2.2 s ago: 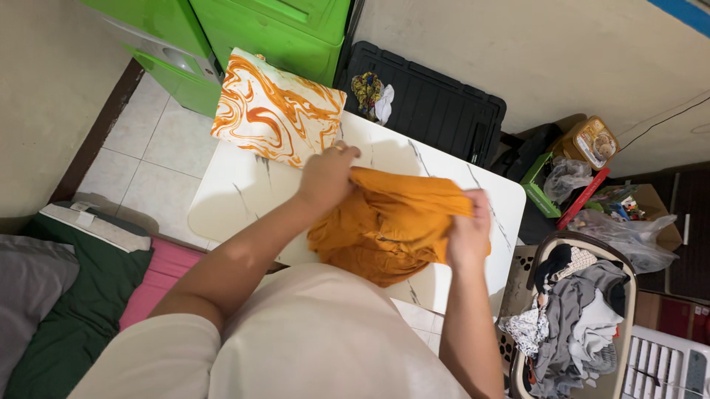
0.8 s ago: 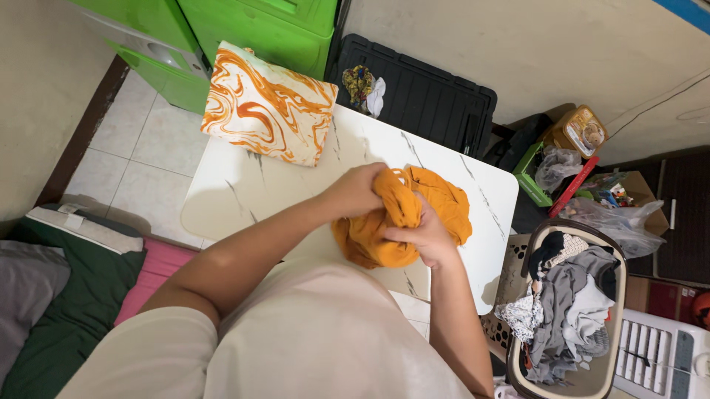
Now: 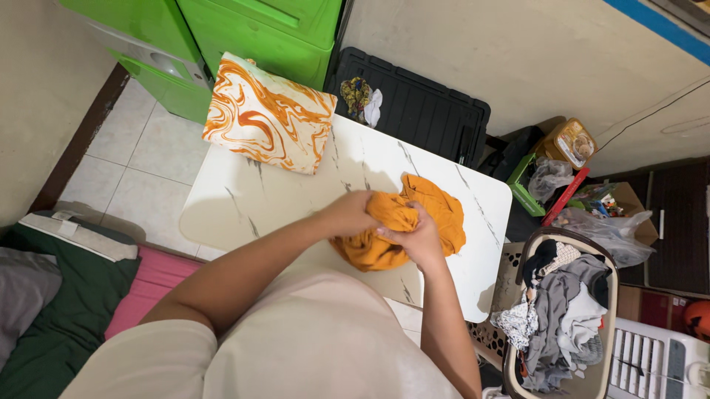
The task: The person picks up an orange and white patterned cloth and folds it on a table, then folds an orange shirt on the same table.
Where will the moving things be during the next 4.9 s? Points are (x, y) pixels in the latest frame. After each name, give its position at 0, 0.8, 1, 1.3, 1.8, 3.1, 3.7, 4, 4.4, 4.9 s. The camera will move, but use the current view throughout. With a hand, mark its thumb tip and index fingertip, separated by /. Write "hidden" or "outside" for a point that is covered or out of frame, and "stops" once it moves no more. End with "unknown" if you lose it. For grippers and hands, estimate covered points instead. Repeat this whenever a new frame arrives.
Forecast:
orange pants: (399, 224) (405, 223) (402, 219) (404, 217) (405, 212) (388, 209) (388, 214) (385, 217) (382, 218) (370, 200)
left hand: (386, 225)/(391, 205) (378, 229)/(382, 208) (370, 222)/(374, 206) (373, 230)/(381, 206) (386, 204)/(391, 185) (374, 201)/(377, 180) (369, 213)/(374, 187) (370, 226)/(374, 196) (360, 232)/(365, 211) (360, 199)/(374, 190)
right hand: (385, 227)/(396, 210) (390, 223)/(402, 206) (395, 217)/(404, 203) (400, 214)/(409, 201) (393, 214)/(409, 199) (392, 216)/(398, 192) (399, 202)/(404, 184) (394, 204)/(398, 191) (392, 216)/(393, 187) (398, 199)/(418, 187)

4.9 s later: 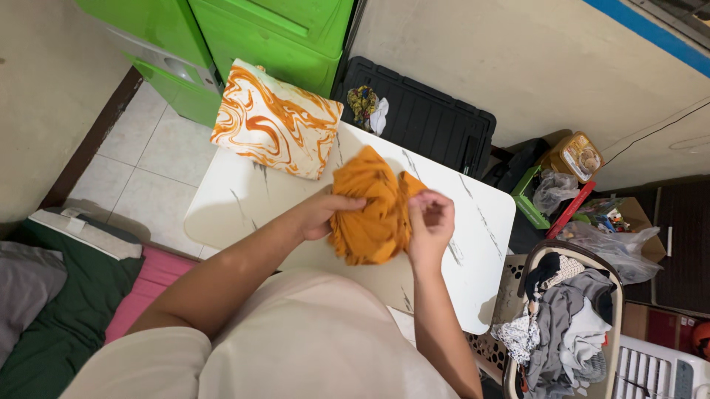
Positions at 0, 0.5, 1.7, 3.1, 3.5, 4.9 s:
orange pants: (373, 207) (376, 209) (354, 202) (395, 228) (380, 217) (430, 180)
left hand: (363, 206)/(378, 197) (364, 217)/(379, 204) (282, 173)/(275, 157) (364, 239)/(369, 232) (339, 253)/(344, 231) (395, 236)/(397, 235)
right hand: (401, 207)/(421, 195) (370, 240)/(367, 222) (462, 237)/(465, 226) (430, 255)/(424, 237) (400, 261)/(405, 233) (474, 226)/(483, 218)

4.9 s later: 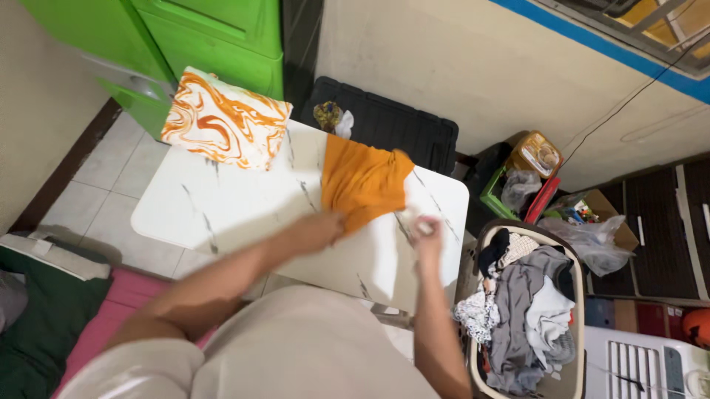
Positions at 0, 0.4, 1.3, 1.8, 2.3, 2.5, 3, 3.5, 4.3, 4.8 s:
orange pants: (362, 180) (344, 205) (349, 257) (330, 307) (303, 297) (311, 305) (308, 299) (288, 307) (194, 359) outside
left hand: (332, 237)/(334, 236) (307, 310)/(311, 305) (295, 329)/(298, 304) (258, 362)/(236, 348) outside outside outside outside outside outside
right hand: (416, 224)/(424, 216) (358, 254)/(370, 238) (408, 335)/(411, 319) (375, 396)/(370, 380) (366, 309)/(354, 294) (386, 339)/(383, 330) (330, 273)/(342, 266) (321, 300)/(321, 294) (258, 299)/(251, 287) (92, 394)/(107, 387)

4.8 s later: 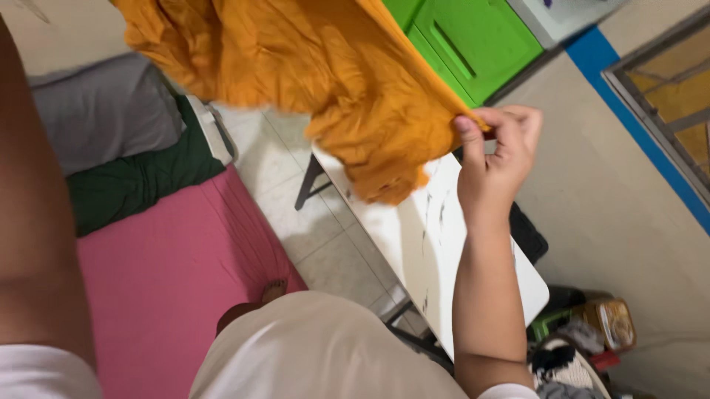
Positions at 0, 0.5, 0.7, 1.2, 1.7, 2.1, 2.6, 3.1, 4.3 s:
orange pants: (322, 78) (270, 99) (275, 146) (297, 159) (314, 140) (367, 226) (383, 204) (370, 187) (515, 252)
left hand: (260, 110)/(280, 63) (277, 88)/(309, 27) (286, 92)/(318, 29) (289, 120)/(314, 56) (221, 63)/(282, 66) (325, 203)/(334, 211) (312, 159)/(314, 151) (323, 147)/(320, 141) (529, 188)/(533, 182)
right hand: (460, 118)/(470, 120) (361, 165)/(360, 163) (363, 180)/(361, 178) (397, 176)/(396, 175) (430, 184)/(428, 175) (429, 186)/(429, 179) (477, 209)/(473, 196) (468, 214)/(466, 199) (620, 304)/(635, 292)

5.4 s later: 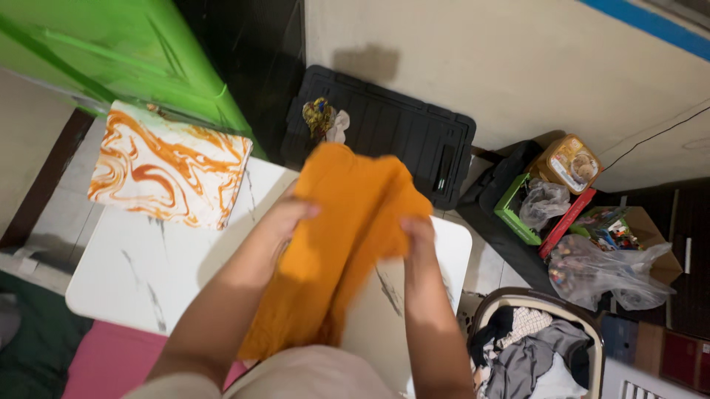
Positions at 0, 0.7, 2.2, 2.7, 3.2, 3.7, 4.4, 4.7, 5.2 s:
orange pants: (335, 242) (332, 244) (290, 276) (274, 286) (272, 288) (281, 291) (282, 286) (287, 278) (297, 270)
left hand: (318, 206)/(332, 179) (312, 158)/(315, 147) (272, 241)/(271, 232) (221, 333)/(236, 293) (212, 355)/(214, 331) (206, 357)/(212, 352) (202, 316)/(201, 308) (241, 261)/(234, 250) (254, 254)/(244, 245)
right hand: (394, 216)/(385, 184) (399, 221)/(397, 206) (371, 251)/(368, 237) (326, 319)/(327, 309) (303, 363)/(330, 343) (328, 367)/(333, 368) (374, 296)/(375, 296) (368, 259)/(374, 246) (390, 243)/(388, 234)

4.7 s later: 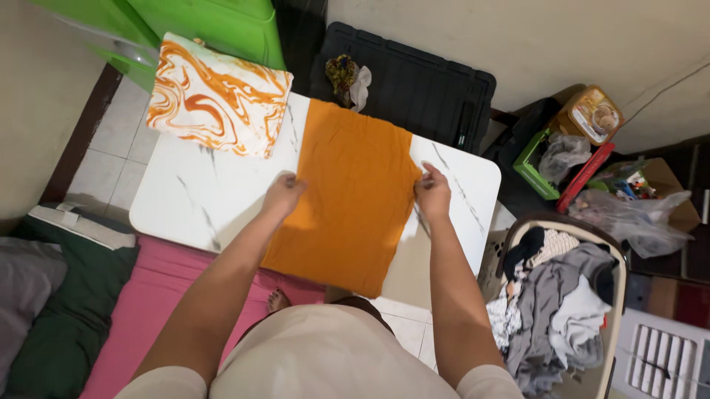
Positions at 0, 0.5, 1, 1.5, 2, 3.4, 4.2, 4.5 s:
orange pants: (346, 197) (356, 189) (358, 187) (356, 186) (349, 187) (354, 242) (371, 269) (384, 289)
left hand: (301, 181)/(290, 174) (312, 175)/(300, 168) (332, 128)/(333, 120) (323, 170)/(306, 144) (287, 263)/(271, 235) (282, 344)/(289, 337) (301, 380)/(300, 359) (301, 396)/(300, 383)
right hand: (420, 182)/(426, 170) (441, 167)/(441, 158) (432, 162)/(438, 160) (399, 201)/(432, 182) (366, 273)/(389, 256) (365, 361)/(383, 350) (390, 382)/(394, 373) outside/(412, 396)

